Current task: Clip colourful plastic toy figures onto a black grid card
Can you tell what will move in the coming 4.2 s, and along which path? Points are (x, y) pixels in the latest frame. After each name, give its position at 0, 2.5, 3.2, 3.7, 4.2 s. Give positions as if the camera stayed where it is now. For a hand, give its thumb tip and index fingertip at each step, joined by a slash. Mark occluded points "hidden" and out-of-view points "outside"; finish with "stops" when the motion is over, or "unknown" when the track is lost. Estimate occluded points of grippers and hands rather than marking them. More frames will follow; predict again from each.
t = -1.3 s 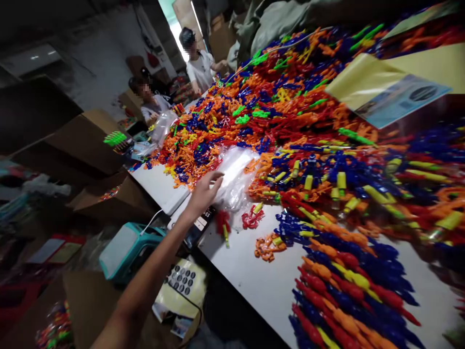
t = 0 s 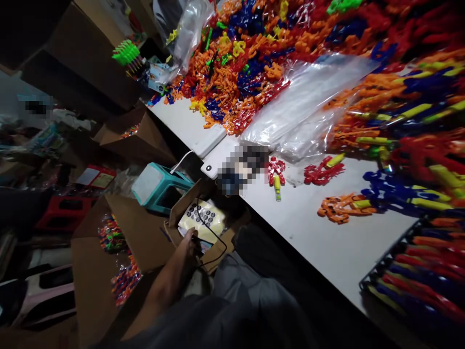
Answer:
yellow sheet of black stickers: hidden hidden hidden (293, 235) (294, 245)
black smartphone: (242, 168) (261, 174) (250, 166) (265, 160) hidden

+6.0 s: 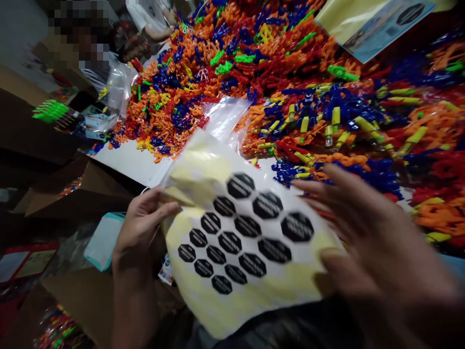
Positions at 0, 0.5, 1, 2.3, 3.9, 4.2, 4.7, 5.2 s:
yellow sheet of black stickers: (236, 238) (236, 213) (247, 203) (252, 205) (277, 180) stops
black octagonal sticker: (240, 185) (247, 224) (250, 223) (249, 229) hidden outside (355, 291) (357, 290)
left hand: (182, 203)/(176, 196) (211, 223)/(198, 200) (246, 236)/(256, 216) (244, 242)/(249, 236) unknown
right hand: (309, 235)/(327, 172) (261, 220)/(246, 223) (258, 232)/(245, 227) (265, 242)/(257, 242) outside/(315, 333) outside (379, 305)/(367, 297) (370, 300)/(368, 302)

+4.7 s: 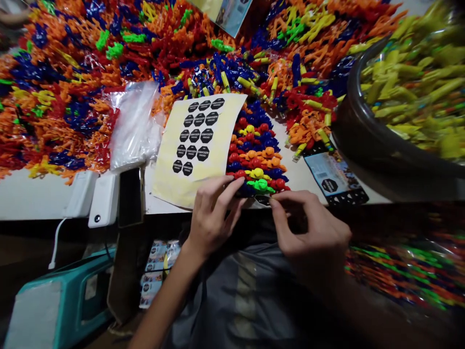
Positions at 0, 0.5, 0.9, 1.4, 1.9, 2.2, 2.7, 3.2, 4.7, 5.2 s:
yellow sheet of black stickers: (195, 147) (195, 147) (195, 147) (195, 147) (195, 147) (202, 155) (161, 150) (101, 140) (98, 145) (98, 145)
left hand: (242, 199)/(246, 179) (236, 200)/(241, 188) (250, 195)/(253, 179) (264, 182)/(267, 157) (254, 184)/(256, 156) (175, 157)/(165, 148) (107, 140)/(104, 141) (77, 123)/(67, 118) (208, 122)/(219, 107) (201, 135)/(212, 121)
right hand: (276, 201)/(271, 201) (274, 202)/(273, 204) (264, 192)/(265, 194) (272, 183)/(289, 159) (276, 181)/(296, 150) (268, 185)/(290, 150) (258, 186)/(277, 155) (258, 189)/(274, 160) unknown

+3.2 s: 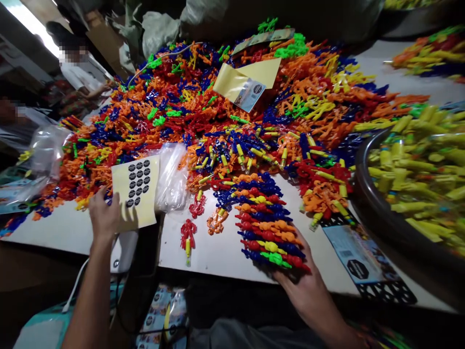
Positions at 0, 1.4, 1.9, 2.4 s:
left hand: (123, 184)/(117, 178) (224, 198)/(234, 177) (217, 206)/(227, 188) (227, 206)/(234, 191)

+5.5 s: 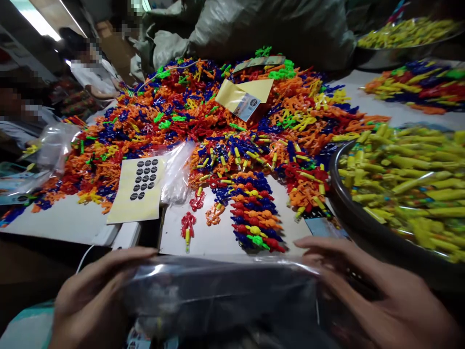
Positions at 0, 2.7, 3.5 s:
black grid card filled with toy figures: (254, 213) (254, 213) (273, 225)
clear plastic bag: (225, 296) (253, 289) (281, 279)
left hand: (137, 276)/(146, 260) (225, 228)/(221, 228) (235, 215)/(236, 224)
right hand: (308, 260)/(295, 251) (287, 246)/(282, 250) (312, 227)/(301, 224)

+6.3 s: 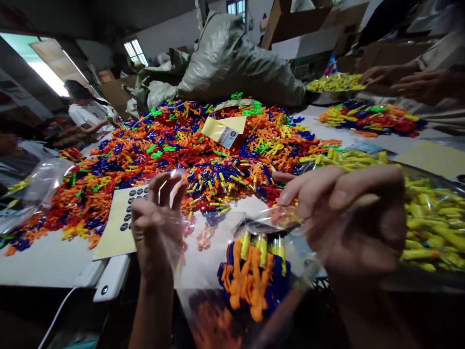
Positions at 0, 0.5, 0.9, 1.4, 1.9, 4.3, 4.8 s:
black grid card filled with toy figures: (247, 286) (235, 258) (238, 253) (222, 260) (226, 254) (291, 234) hidden
clear plastic bag: (240, 271) (230, 253) (228, 251) (223, 243) (233, 241) (345, 276) hidden
left hand: (146, 209)/(164, 220) (222, 322)/(193, 290) (218, 265)/(218, 266) (207, 233)/(209, 232) (201, 280)/(205, 273) (350, 330)/(288, 257) outside
right hand: (361, 193)/(333, 200) (281, 250)/(258, 215) (232, 217)/(250, 223) (258, 199)/(256, 178) (273, 212)/(262, 194) (320, 180)/(359, 208) unknown

